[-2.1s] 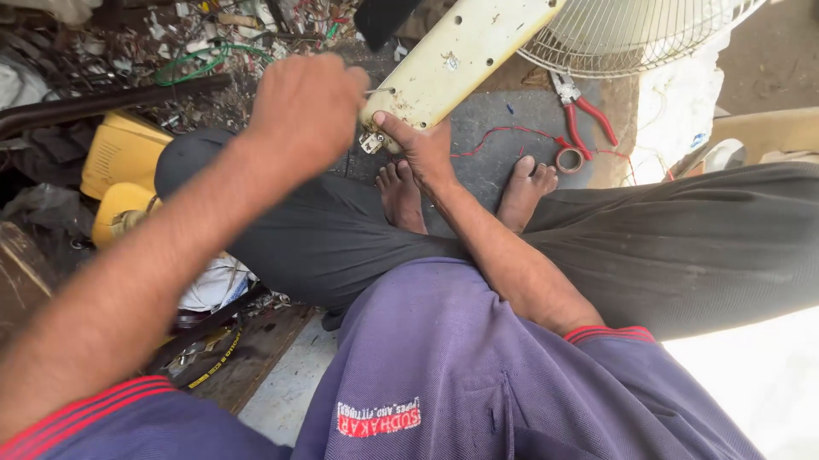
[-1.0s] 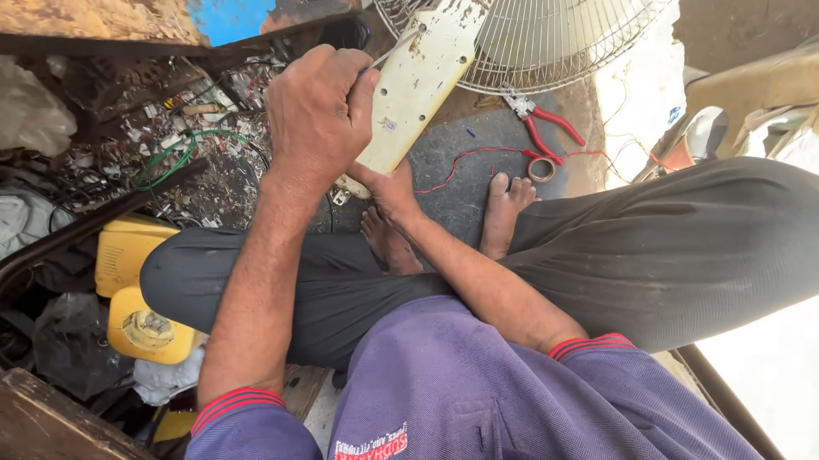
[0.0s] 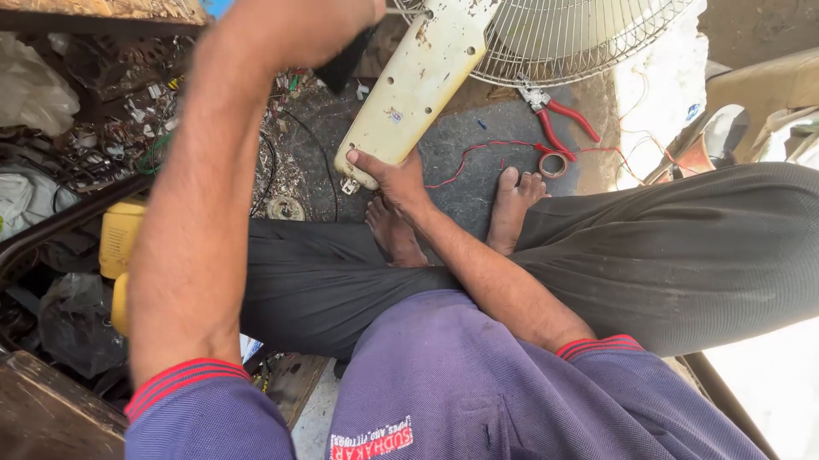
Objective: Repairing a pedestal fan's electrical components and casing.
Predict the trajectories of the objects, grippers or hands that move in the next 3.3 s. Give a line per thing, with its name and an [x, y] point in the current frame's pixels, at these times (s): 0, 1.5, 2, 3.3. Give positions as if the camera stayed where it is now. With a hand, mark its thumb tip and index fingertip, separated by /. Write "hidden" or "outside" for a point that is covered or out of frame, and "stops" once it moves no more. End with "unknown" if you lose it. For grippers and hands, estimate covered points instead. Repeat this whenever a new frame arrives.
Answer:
pedestal fan with cream plastic casing: [416, 79] [430, 75] [419, 98] [427, 99]
blue-handled screwdriver: [394, 11] [368, 102] [404, 110] hidden
left hand: [370, 16]/[350, 31] [386, 94]/[374, 88] [408, 114]/[394, 102] [407, 98]/[401, 77]
right hand: [352, 155]/[368, 127] [419, 83]/[471, 59] [413, 55]/[464, 36] [446, 46]/[466, 51]

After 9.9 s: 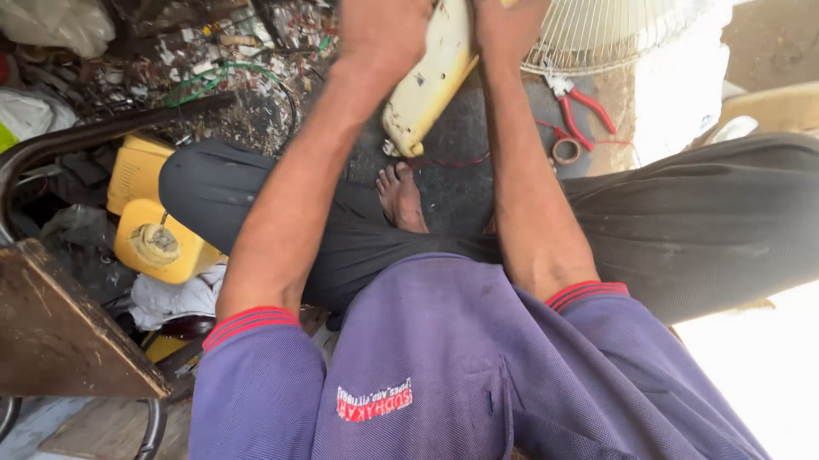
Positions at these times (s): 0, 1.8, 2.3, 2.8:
pedestal fan with cream plastic casing: [442, 61] [423, 72] [421, 75] [443, 74]
right hand: outside [469, 4]/outside [469, 5]/[470, 1] [470, 8]/[471, 7]

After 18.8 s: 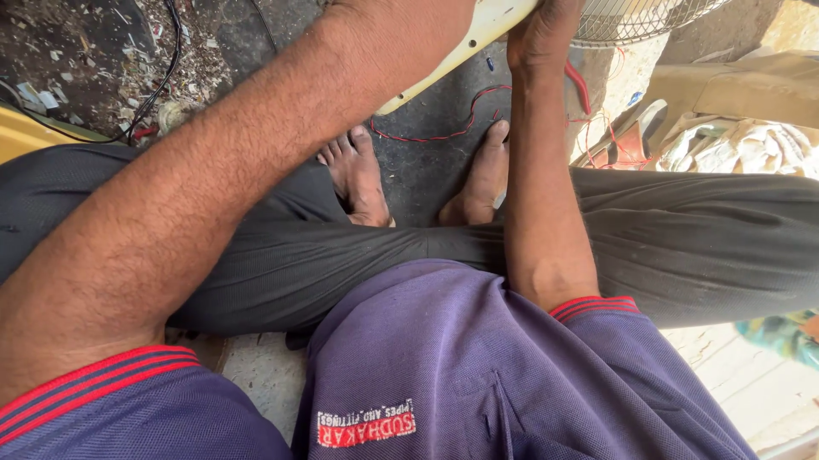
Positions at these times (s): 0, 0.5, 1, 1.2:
pedestal fan with cream plastic casing: hidden hidden [492, 38] [500, 19]

